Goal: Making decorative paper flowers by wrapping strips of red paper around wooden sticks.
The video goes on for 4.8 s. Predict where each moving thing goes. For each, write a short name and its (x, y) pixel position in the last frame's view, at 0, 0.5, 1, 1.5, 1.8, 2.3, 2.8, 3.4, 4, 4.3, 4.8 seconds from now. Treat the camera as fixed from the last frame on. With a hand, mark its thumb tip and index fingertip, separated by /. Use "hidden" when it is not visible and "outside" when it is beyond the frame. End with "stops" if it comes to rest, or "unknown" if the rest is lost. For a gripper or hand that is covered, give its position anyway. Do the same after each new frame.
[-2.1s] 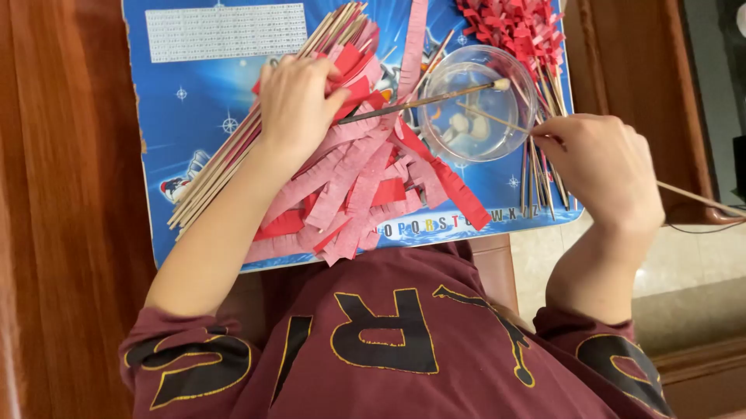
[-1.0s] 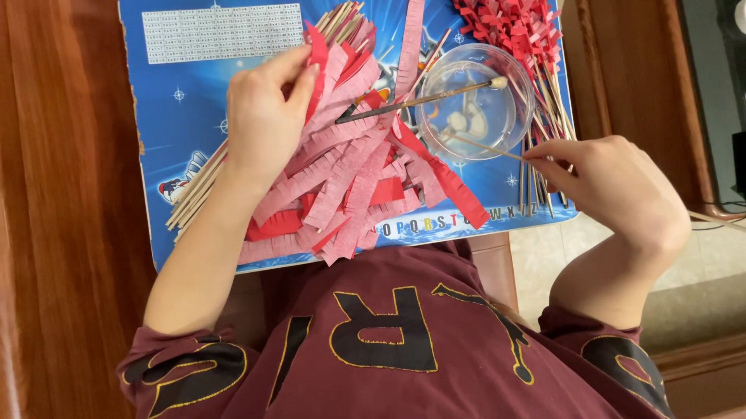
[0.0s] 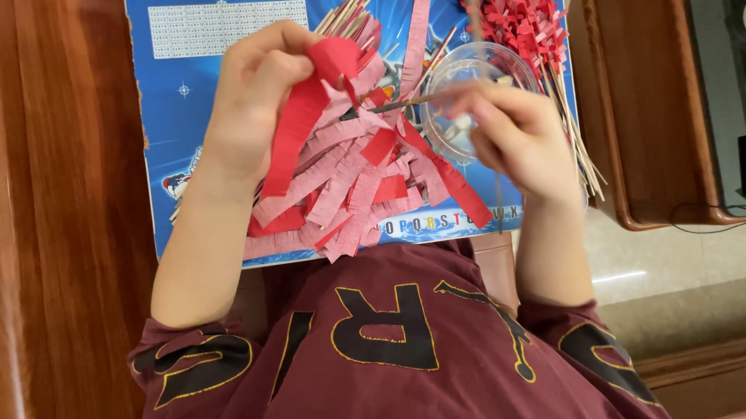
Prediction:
thin wooden stick: (487, 111) (388, 112) (388, 112) (389, 113) (388, 113) (390, 114) (382, 118) (404, 114) (428, 107) stops
red fringed paper strip: (303, 102) (262, 110) (255, 101) (255, 102) (257, 103) (261, 105) (247, 104) (271, 101) (315, 87) (319, 83) (291, 87)
pink and red fringed paper strip: (375, 126) (350, 111) (353, 115) (354, 115) (353, 115) (355, 117) (336, 123) (373, 122) (380, 113) stops
left hand: (302, 64)/(327, 61) (241, 62)/(267, 61) (226, 63)/(250, 55) (223, 59)/(249, 49) (223, 55)/(244, 48) (220, 51)/(242, 47) (207, 58)/(229, 49) (253, 80)/(268, 69) (324, 107)/(320, 101) (317, 105)/(315, 90) (309, 105)/(294, 87)
right hand: (479, 106)/(456, 117) (365, 86)/(340, 104) (364, 89)/(345, 106) (365, 90)/(346, 109) (366, 91)/(347, 110) (366, 91)/(347, 109) (361, 101)/(343, 115) (364, 95)/(356, 85) (388, 94)/(387, 87) stops

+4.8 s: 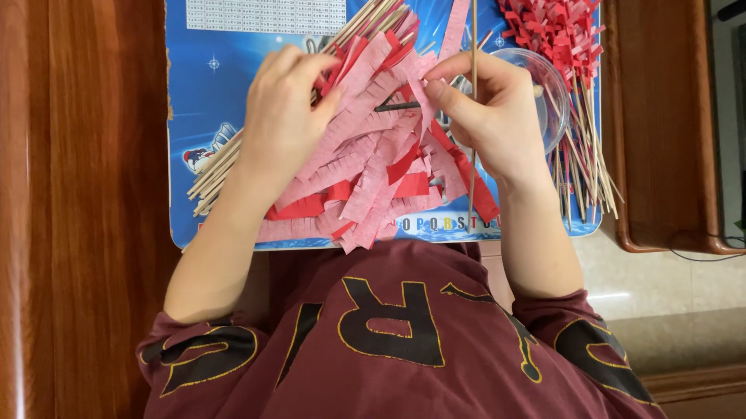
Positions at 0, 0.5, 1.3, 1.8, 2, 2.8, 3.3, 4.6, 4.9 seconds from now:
thin wooden stick: (473, 105) (527, 112) (559, 127) (518, 128) (520, 129) (516, 140) (508, 148) (503, 141) (501, 139)
pink and red fringed paper strip: (423, 105) (439, 90) (470, 79) (491, 72) (502, 40) (536, 54) (529, 100) (532, 104) (522, 104)
left hand: (347, 92)/(335, 73) (425, 60)/(427, 48) unknown
right hand: (432, 90)/(433, 86) (500, 86)/(480, 72) (554, 159)/(529, 147) (521, 164)/(502, 151) (520, 163)/(501, 152) (516, 170)/(497, 158) (508, 171)/(491, 158) (498, 162)/(501, 147) (501, 164)/(500, 152)

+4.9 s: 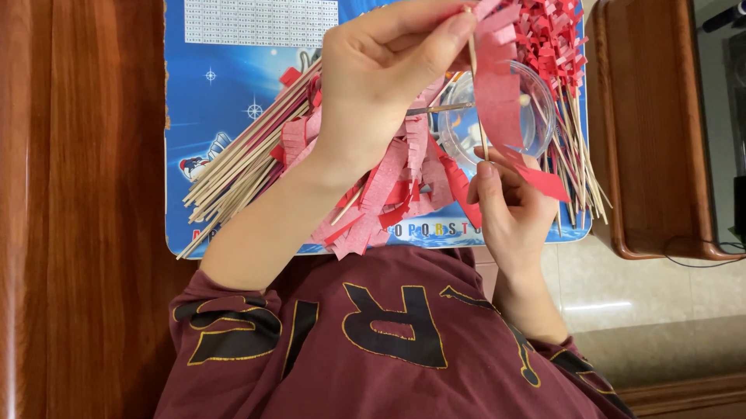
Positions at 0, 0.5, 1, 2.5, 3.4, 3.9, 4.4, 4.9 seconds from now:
thin wooden stick: (483, 140) (487, 138) (487, 138) (480, 152) (468, 147) (462, 138) stops
pink and red fringed paper strip: (499, 105) (515, 100) (515, 100) (483, 115) (481, 106) (504, 108) (469, 106) (465, 95)
left hand: (454, 37)/(463, 5) (455, 42)/(462, 14) (455, 44)/(462, 15) (453, 41)/(462, 24) (453, 30)/(471, 19) (454, 18)/(467, 8) (446, 23)/(465, 19) (440, 34)/(458, 36)
right hand: (484, 165)/(483, 153) (487, 159)/(483, 149) (484, 162)/(480, 154) (483, 173)/(483, 162) (473, 170)/(454, 167) (463, 161)/(450, 157) (462, 163)/(448, 162) (466, 169)/(447, 172)

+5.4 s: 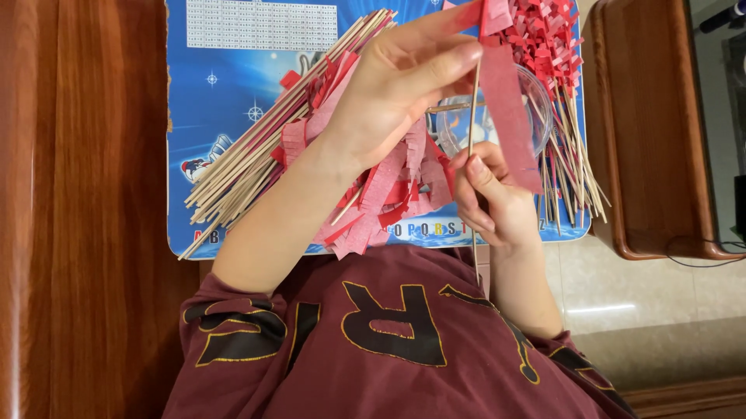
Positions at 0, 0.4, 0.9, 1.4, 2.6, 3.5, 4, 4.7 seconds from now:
thin wooden stick: (471, 128) (474, 129) (468, 127) (471, 124) (460, 116) (467, 138) (468, 139) (472, 128)
pink and red fringed paper strip: (504, 87) (487, 92) (471, 71) (486, 83) (470, 67) (479, 84) (480, 83) (472, 54)
left hand: (458, 56)/(473, 14) (460, 64)/(482, 52) (443, 37)/(460, 25) (450, 52)/(478, 42) (453, 62)/(463, 50) (451, 71)/(471, 57) (455, 75)/(479, 63) (463, 91)/(484, 81)
right hand: (479, 160)/(458, 166) (483, 166)/(460, 174) (465, 164)/(456, 152) (481, 166)/(451, 168) (464, 172)/(466, 168) (470, 177)/(453, 169) (477, 175)/(451, 173) (488, 171)/(461, 182)

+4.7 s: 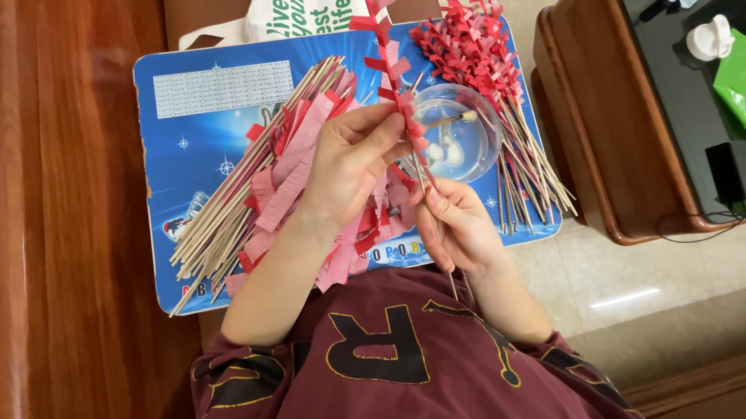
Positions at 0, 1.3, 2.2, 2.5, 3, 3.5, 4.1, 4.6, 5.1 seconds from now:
pink and red fringed paper strip: (396, 87) (397, 94) (396, 92) (397, 90) (382, 90) (386, 94) (402, 97) (382, 94) (386, 87)
left hand: (392, 122)/(410, 110) (398, 123)/(413, 118) (396, 119)/(404, 110) (397, 128)/(408, 120) (384, 123)/(393, 115) (391, 125)/(399, 119) (405, 137)/(415, 129) (386, 125)/(394, 114) (394, 124)/(411, 122)
right hand: (439, 187)/(417, 201) (433, 182)/(417, 170) (419, 183)/(415, 165) (424, 180)/(417, 164) (458, 149)/(453, 131) (476, 148)/(463, 134) (462, 152)/(443, 140) (444, 174)/(436, 153) (432, 180)/(427, 165)

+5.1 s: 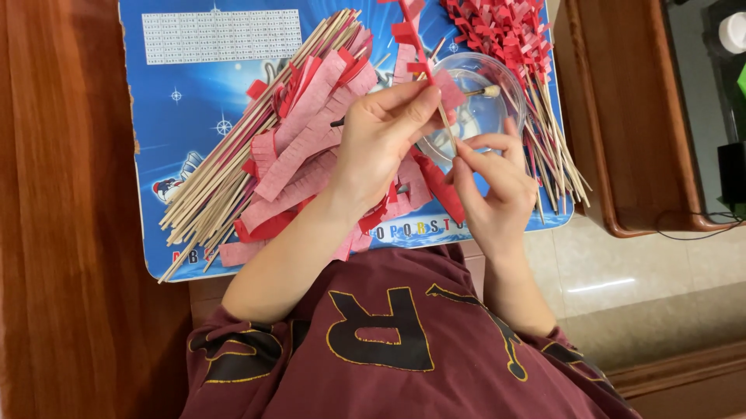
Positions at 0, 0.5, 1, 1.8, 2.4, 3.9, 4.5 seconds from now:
thin wooden stick: (448, 126) (457, 130) (440, 128) (439, 129) (428, 132) (577, 105) (549, 118)
pink and red fringed paper strip: (420, 52) (443, 55) (421, 53) (422, 52) (405, 47) (571, 31) (532, 44)
left hand: (425, 95)/(443, 95) (450, 127)/(466, 122) (434, 115)/(446, 104) (430, 111)/(447, 104) (423, 129)/(439, 125) (245, 144)/(276, 135) (244, 142)/(269, 130)
right hand: (455, 161)/(453, 144) (468, 164)/(452, 154) (441, 168)/(440, 150) (444, 169)/(431, 163) (455, 180)/(432, 195) (588, 118)/(591, 121) (554, 128)/(562, 127)

